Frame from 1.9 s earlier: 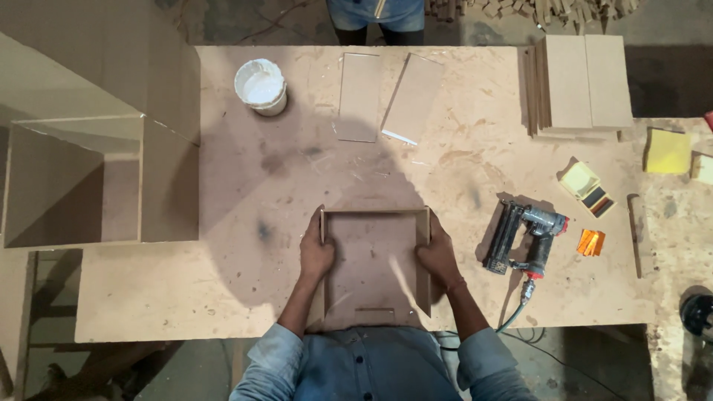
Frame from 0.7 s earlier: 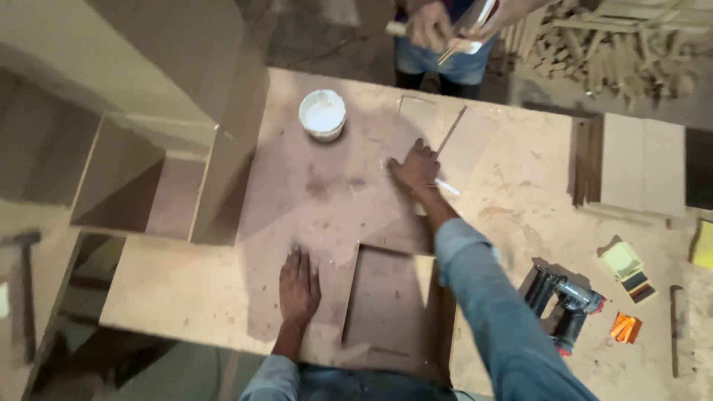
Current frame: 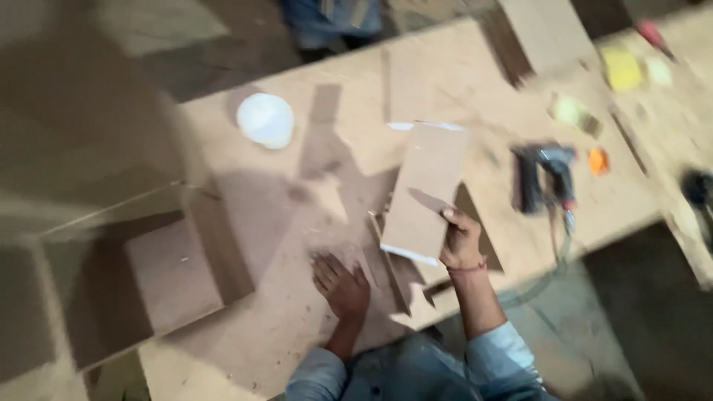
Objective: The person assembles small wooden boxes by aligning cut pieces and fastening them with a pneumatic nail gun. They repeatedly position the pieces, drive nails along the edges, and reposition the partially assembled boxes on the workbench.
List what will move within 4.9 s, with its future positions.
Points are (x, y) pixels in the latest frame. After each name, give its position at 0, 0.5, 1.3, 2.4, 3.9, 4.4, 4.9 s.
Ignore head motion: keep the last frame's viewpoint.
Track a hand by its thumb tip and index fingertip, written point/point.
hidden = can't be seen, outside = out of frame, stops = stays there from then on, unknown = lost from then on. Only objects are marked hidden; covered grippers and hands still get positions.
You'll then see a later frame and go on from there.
small wooden box frame: (437, 273) (437, 273) (460, 230) (475, 242) (489, 255) stops
rectangular wooden panel with glued ends: (424, 192) (513, 310) (489, 280) (496, 289) (511, 307) stops
gray and red pneumatic nail gun: (545, 173) (545, 173) (545, 173) (545, 173) (591, 250) (573, 289) (569, 288)
left hand: (358, 266)/(326, 254) (406, 325)/(398, 280) (435, 325)/(429, 292) (455, 327)/(443, 289) (536, 291)/(532, 262) stops
right hand: (446, 213)/(425, 199) (502, 316)/(495, 315) (478, 287)/(472, 288) (493, 285)/(477, 298) (604, 258)/(594, 245) (587, 300)/(573, 289) (584, 300)/(570, 291)

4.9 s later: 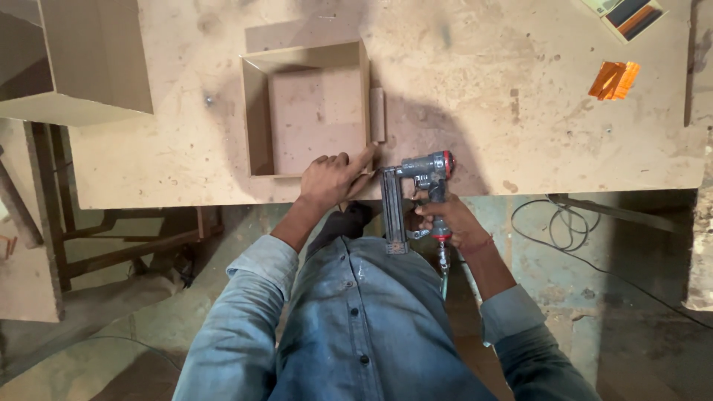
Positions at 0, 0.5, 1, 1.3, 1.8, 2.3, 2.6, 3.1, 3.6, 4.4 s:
gray and red pneumatic nail gun: (417, 196) (416, 194) (416, 194) (417, 192) (415, 193) (404, 215) (401, 219) stops
left hand: (367, 177)/(373, 143) (366, 177)/(372, 142) (362, 174)/(371, 139) (360, 174)/(370, 136) (357, 161)/(360, 124) (354, 202)/(358, 210) (377, 217)/(380, 219) (371, 218)/(374, 216) (368, 223)/(369, 218) (353, 210)/(356, 204)
right hand: (420, 211)/(416, 198) (421, 209)/(418, 197) (423, 210)/(419, 195) (422, 212)/(418, 193) (418, 213)/(417, 193) (391, 249)/(397, 202) (395, 262)/(394, 226) (390, 262)/(394, 219) (390, 269)/(397, 223) (404, 259)/(408, 213)

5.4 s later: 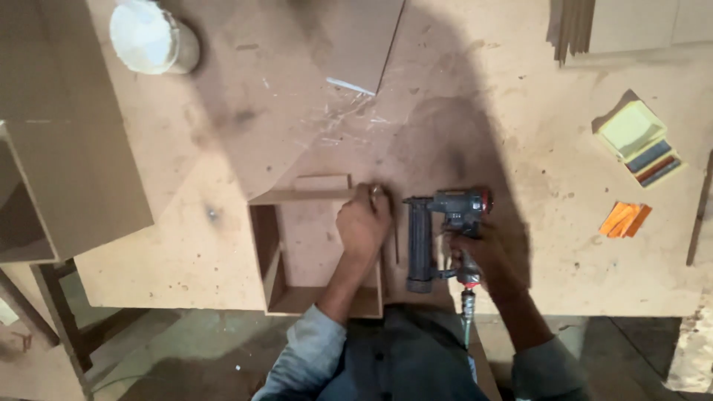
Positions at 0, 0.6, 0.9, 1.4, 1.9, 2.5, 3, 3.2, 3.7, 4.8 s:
small wooden box frame: (317, 253) (323, 235) (323, 231) (326, 227) (327, 232) (328, 234) (325, 237) (325, 238) (327, 241) (317, 241)
rectangular wooden panel with glued ends: (315, 302) (322, 278) (321, 274) (326, 271) (325, 277) (324, 282) (316, 285) (317, 286) (317, 289) (319, 297)
gray and red pneumatic nail gun: (446, 231) (426, 214) (426, 213) (432, 215) (435, 223) (453, 168) (412, 134) (409, 131) (416, 135) (434, 176)
left hand: (379, 189)/(373, 192) (376, 198)/(374, 194) (377, 194)/(375, 191) (378, 206)/(353, 183) (379, 206)/(355, 181) (398, 214)/(342, 193) (403, 220)/(344, 194) (404, 218)/(346, 194) (404, 222)/(347, 196) (288, 222)/(249, 205)
right hand: (452, 239)/(447, 235) (433, 229)/(426, 221) (434, 229)/(427, 220) (439, 233)/(431, 222) (437, 240)/(435, 227) (457, 172)/(461, 172) (419, 129)/(422, 128) (415, 126)/(423, 126) (418, 129)/(411, 124) (439, 196)/(437, 160)

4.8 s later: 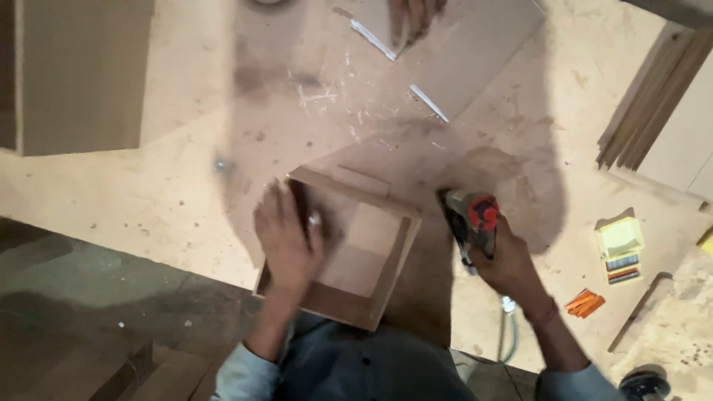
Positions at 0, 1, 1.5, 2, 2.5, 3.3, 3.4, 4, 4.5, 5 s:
small wooden box frame: (340, 248) (356, 251) (366, 236) (375, 237) (369, 233) (357, 225) (356, 218) (325, 234) stops
rectangular wooden panel with glued ends: (321, 304) (335, 301) (344, 291) hidden hidden (339, 280) (338, 276) (314, 283) stops
gray and red pneumatic nail gun: (472, 226) (468, 174) (360, 129) (351, 117) (362, 129) (355, 118) (345, 101) (246, 149) (203, 177) (221, 176)
left hand: (314, 219)/(281, 188) (298, 196)/(291, 165) (300, 172)/(299, 159) (307, 174)/(306, 156) (304, 169)/(269, 147) (270, 155)/(261, 136) (263, 154)/(256, 135) (222, 208)/(214, 171) (161, 168)/(152, 128) (190, 151)/(200, 137)
right hand: (471, 246)/(481, 213) (467, 191)/(480, 199) (369, 133)/(364, 120) (358, 119)/(353, 118) (373, 134)/(372, 134) (368, 125)/(371, 127) (358, 112)/(350, 117) (230, 192)/(247, 156) (160, 183)/(211, 166) (177, 189)/(229, 174)

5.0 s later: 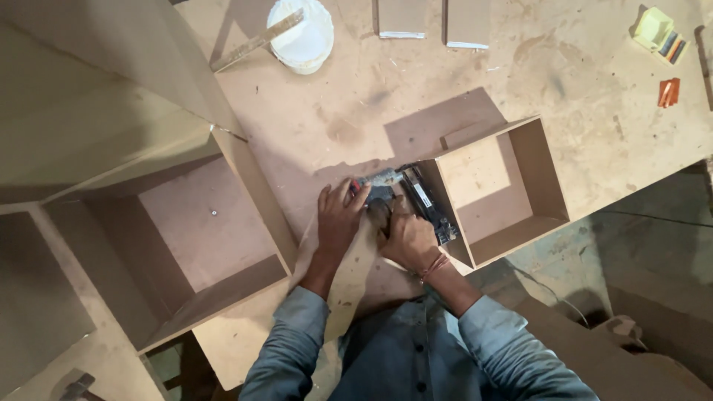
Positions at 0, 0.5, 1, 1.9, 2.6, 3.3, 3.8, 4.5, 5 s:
small wooden box frame: (490, 195) (490, 195) (490, 195) (490, 195) (490, 195) (477, 131) stops
rectangular wooden panel with glued ends: (516, 241) (516, 241) (516, 241) (516, 241) (516, 241) (510, 173) (509, 176) (511, 179) (515, 179)
gray and red pneumatic nail gun: (401, 200) (401, 199) (404, 194) (579, 225) (620, 277) (487, 265) (465, 254) (470, 256) (478, 256)
left hand: (362, 205)/(367, 186) (358, 202)/(366, 186) (360, 197)/(367, 181) (467, 230)/(485, 192) (463, 218)/(489, 180) (465, 221)/(503, 205) (465, 211)/(508, 200) (470, 208)/(511, 198) (472, 198)/(507, 194)
right hand: (381, 234)/(403, 196) (380, 233)/(408, 191) (382, 231)/(411, 190) (548, 259)/(594, 232) (598, 297)/(650, 290) (483, 274)/(479, 264) (464, 266)/(462, 254) (467, 269)/(465, 255) (475, 271)/(474, 256)

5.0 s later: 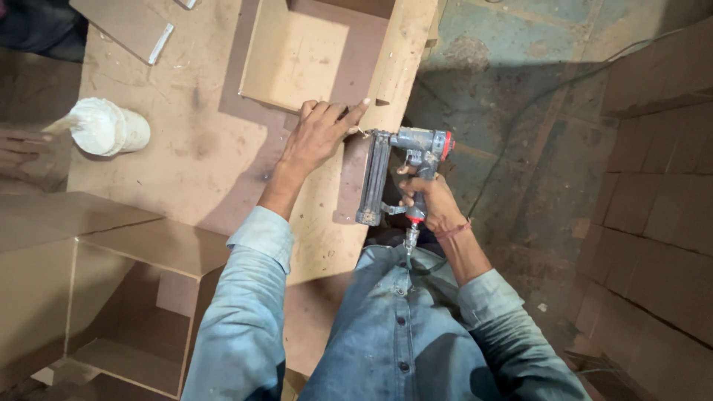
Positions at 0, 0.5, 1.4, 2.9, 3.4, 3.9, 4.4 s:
small wooden box frame: (323, 53) (326, 53) (340, 92) (340, 92) (340, 92) (340, 92) (331, 112)
rectangular wooden panel with glued ends: (389, 61) (391, 58) (391, 100) (391, 100) (391, 100) (391, 100) (378, 131)
gray and red pneumatic nail gun: (402, 167) (405, 163) (373, 210) (370, 216) (374, 214) (473, 32) outside
left hand: (346, 128)/(366, 100) (354, 116)/(356, 80) (364, 202)/(350, 194) (361, 203)/(346, 196) (340, 197)/(337, 189) (306, 173)/(297, 164) (301, 158)/(293, 163)
right hand: (407, 185)/(401, 170) (407, 184)/(403, 169) (368, 245)/(381, 203) (371, 252)/(380, 210) (387, 238)/(399, 196) (480, 46)/(493, 25) outside

